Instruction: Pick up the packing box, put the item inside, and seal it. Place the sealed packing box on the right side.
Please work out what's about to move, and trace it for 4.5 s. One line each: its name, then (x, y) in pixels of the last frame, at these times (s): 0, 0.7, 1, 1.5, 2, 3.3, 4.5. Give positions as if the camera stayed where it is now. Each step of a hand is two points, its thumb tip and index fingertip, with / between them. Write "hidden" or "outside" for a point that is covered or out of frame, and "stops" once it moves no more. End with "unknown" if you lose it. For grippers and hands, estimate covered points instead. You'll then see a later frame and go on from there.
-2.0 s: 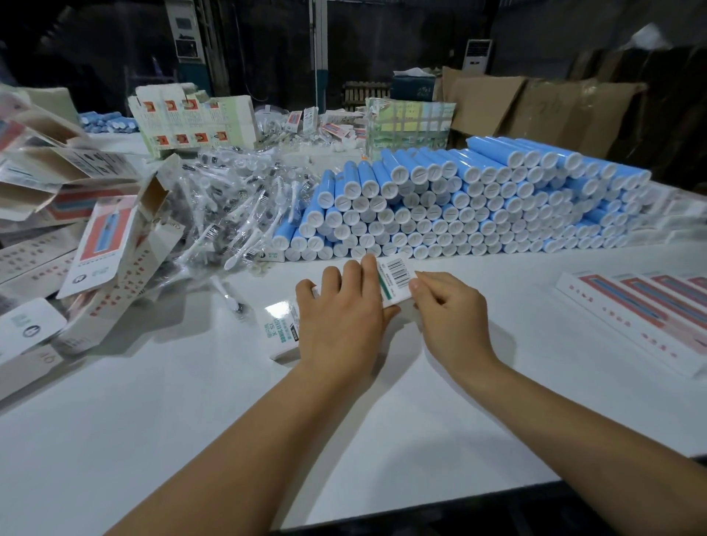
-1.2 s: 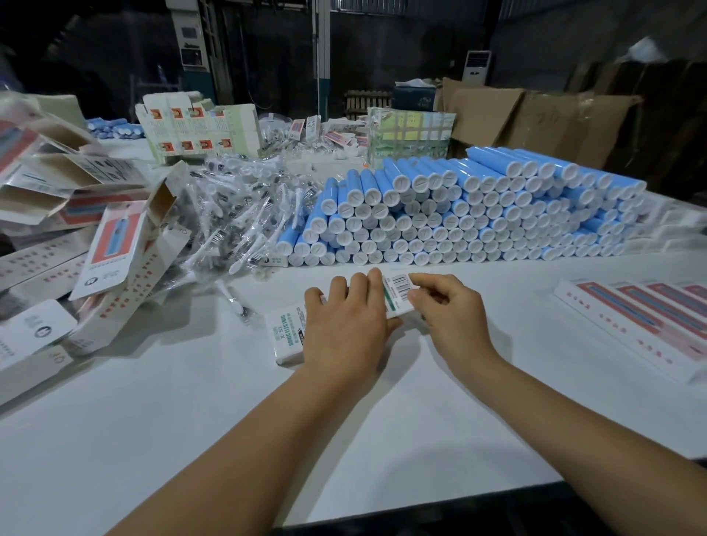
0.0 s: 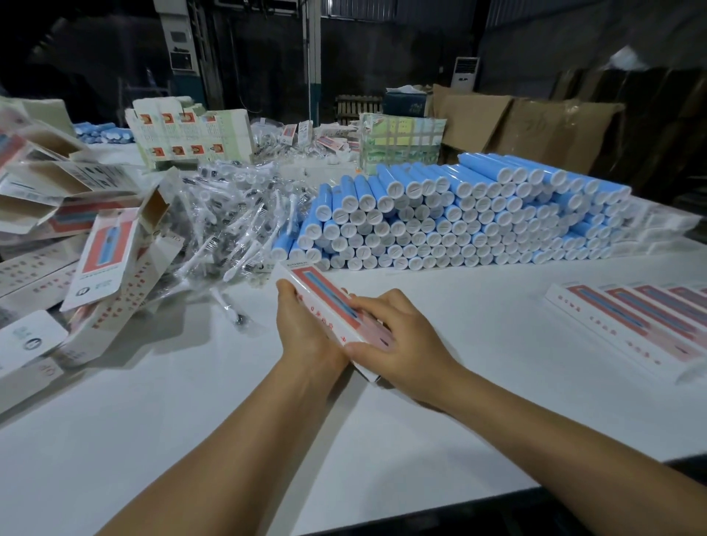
white and red toothbrush box: (337, 316) (579, 260) outside outside hidden hidden hidden
white and red toothbrush box: (108, 252) (108, 252) (108, 252) (108, 252) (108, 252) (118, 232) (326, 340)
left hand: (291, 275)/(336, 279) (377, 292)/(395, 307) (376, 294)/(393, 309) (407, 331)/(417, 341) (406, 343)/(407, 366) (112, 243)/(145, 195) (383, 346)/(371, 301)
right hand: (344, 344)/(343, 291) (580, 281)/(582, 252) outside (664, 242)/(644, 237) (404, 324)/(397, 336) (404, 335)/(389, 335) (471, 168)/(456, 170)

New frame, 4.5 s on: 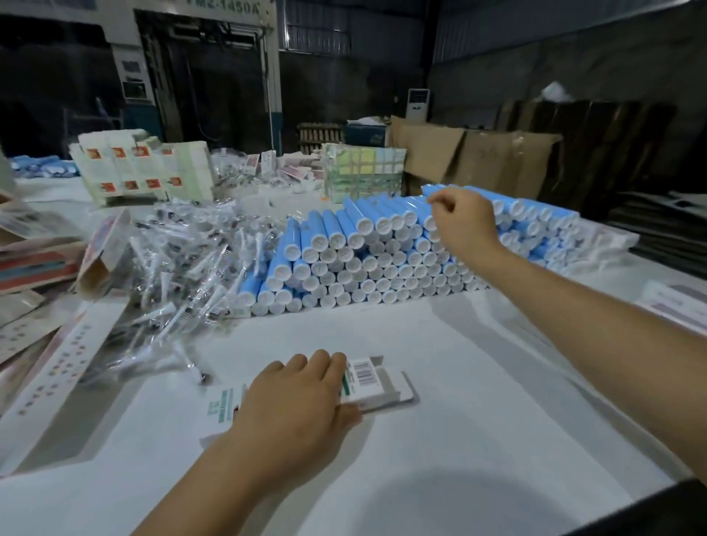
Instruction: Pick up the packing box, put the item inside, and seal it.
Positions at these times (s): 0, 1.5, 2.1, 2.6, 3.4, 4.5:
white and red toothbrush box: (304, 400) (287, 383) (297, 394) (289, 393) (300, 381) (291, 375)
blue toothbrush handle: (440, 197) (378, 331) hidden hidden hidden hidden
wrapped white brush head: (191, 364) (191, 364) (191, 364) (195, 373) (423, 315) hidden
left hand: (366, 398)/(349, 347) (352, 368)/(321, 312) (354, 389)/(330, 336) (347, 397)/(339, 360) (357, 371)/(326, 313) (349, 359)/(317, 300)
right hand: (439, 203)/(424, 206) (408, 320)/(401, 318) (321, 264)/(310, 284) (197, 372)/(190, 369) (437, 299)/(445, 295) (425, 320)/(406, 327)

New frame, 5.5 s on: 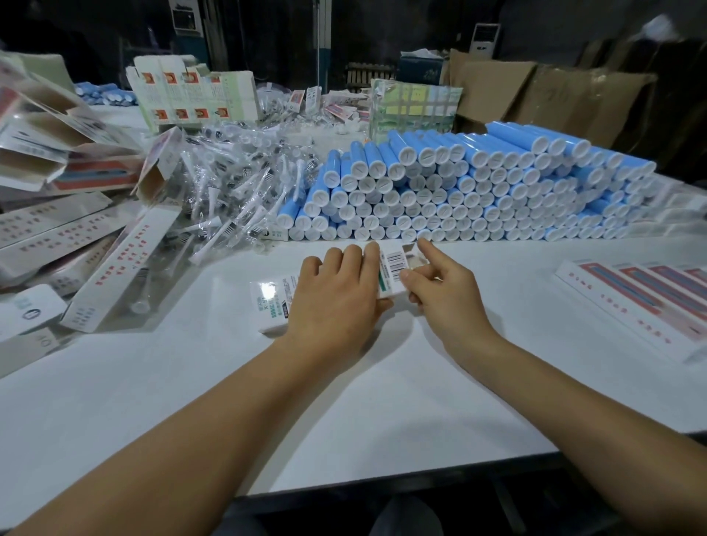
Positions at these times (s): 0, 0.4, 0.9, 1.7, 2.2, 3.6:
white and red toothbrush box: (334, 285) (336, 292) (345, 286) (348, 289) (346, 291) (342, 293)
left hand: (381, 303)/(357, 249) (386, 301)/(361, 249) (399, 284)/(370, 223) (398, 295)/(367, 241) (394, 301)/(368, 245) (394, 292)/(360, 237)
right hand: (401, 271)/(414, 235) (406, 268)/(397, 259) (429, 238)/(399, 241) (418, 257)/(394, 248) (419, 265)/(406, 243) (407, 272)/(399, 249)

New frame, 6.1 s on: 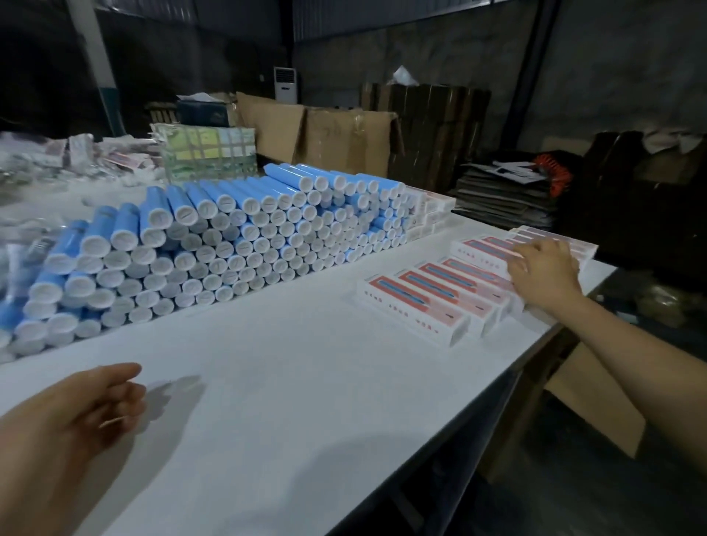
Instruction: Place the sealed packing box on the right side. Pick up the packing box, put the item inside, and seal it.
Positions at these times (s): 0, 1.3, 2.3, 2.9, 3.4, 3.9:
white and red toothbrush box: outside outside outside (91, 435) (111, 433) (106, 431)
blue toothbrush handle: (287, 176) (287, 176) (287, 176) (287, 176) (272, 173) (289, 179)
left hand: (127, 379)/(150, 381) outside (35, 409)/(27, 431) (168, 414)/(133, 350) (180, 422)/(150, 369) (179, 404)/(154, 344)
right hand: (516, 259)/(513, 247) (180, 400)/(144, 421) (171, 357)/(145, 388) (192, 362)/(169, 368) (264, 151)/(267, 152) (272, 172)/(285, 167)

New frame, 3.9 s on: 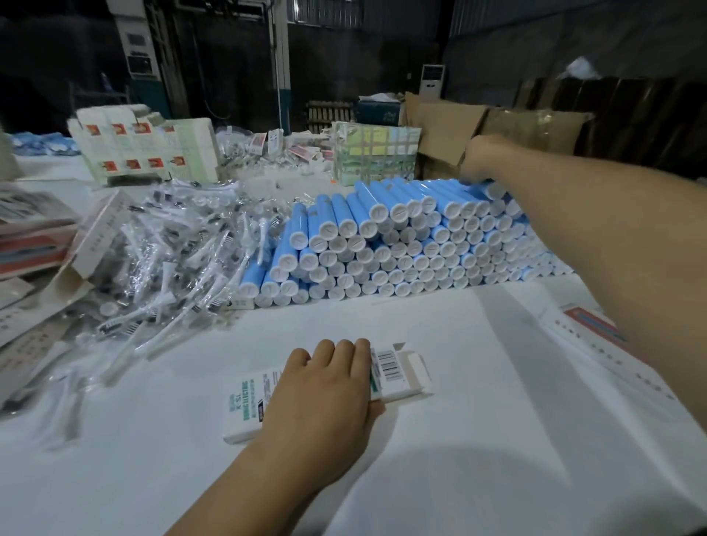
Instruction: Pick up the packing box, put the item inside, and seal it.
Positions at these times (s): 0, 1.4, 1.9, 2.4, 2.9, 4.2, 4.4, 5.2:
white and red toothbrush box: (323, 391) (299, 393) (300, 394) (301, 396) (301, 389) (279, 377) (283, 379) (306, 397)
wrapped white brush head: hidden hidden (120, 357) (282, 240) (404, 322) hidden hidden hidden
left hand: (386, 390)/(367, 327) (360, 385)/(336, 327) unknown
right hand: (469, 177)/(481, 172) (329, 248)/(319, 274) (184, 350)/(151, 355) (275, 236)/(264, 215) (423, 309)/(431, 309) (375, 351)/(370, 322) (374, 354)/(379, 310) (381, 346)/(380, 349)

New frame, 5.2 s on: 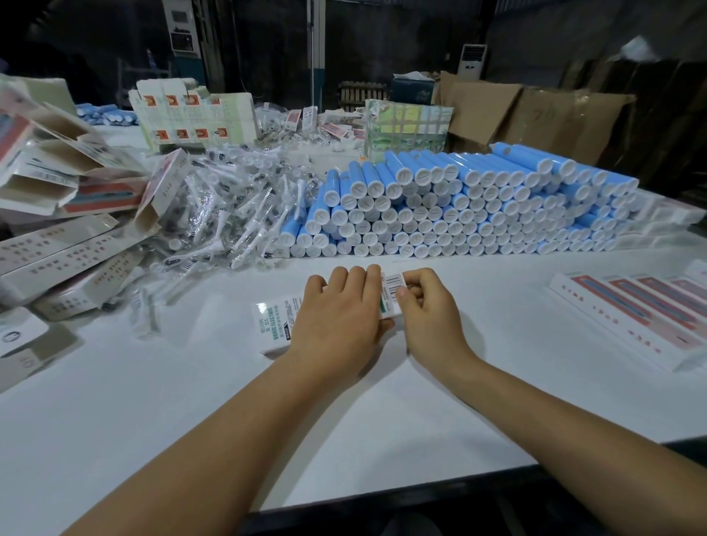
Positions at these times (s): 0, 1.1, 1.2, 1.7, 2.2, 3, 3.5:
left hand: (385, 318)/(360, 270) (394, 298)/(366, 263) (395, 302)/(366, 262) (381, 318)/(357, 261) (386, 314)/(360, 262) (398, 297)/(365, 240) (404, 305)/(376, 248)
right hand: (398, 286)/(396, 285) (400, 280)/(401, 257) (399, 281)/(406, 255) (407, 269)/(384, 269) (412, 270)/(397, 253) (399, 280)/(390, 261) (397, 281)/(404, 246)

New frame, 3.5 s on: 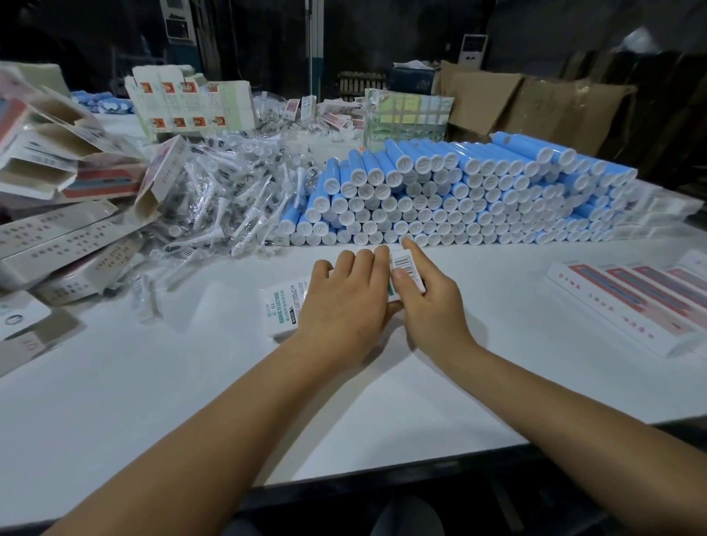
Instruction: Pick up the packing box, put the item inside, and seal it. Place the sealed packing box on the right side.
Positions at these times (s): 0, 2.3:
white and red toothbrush box: (341, 292) outside
left hand: (405, 291)/(377, 234) (320, 252)/(345, 248)
right hand: (397, 267)/(404, 232) outside

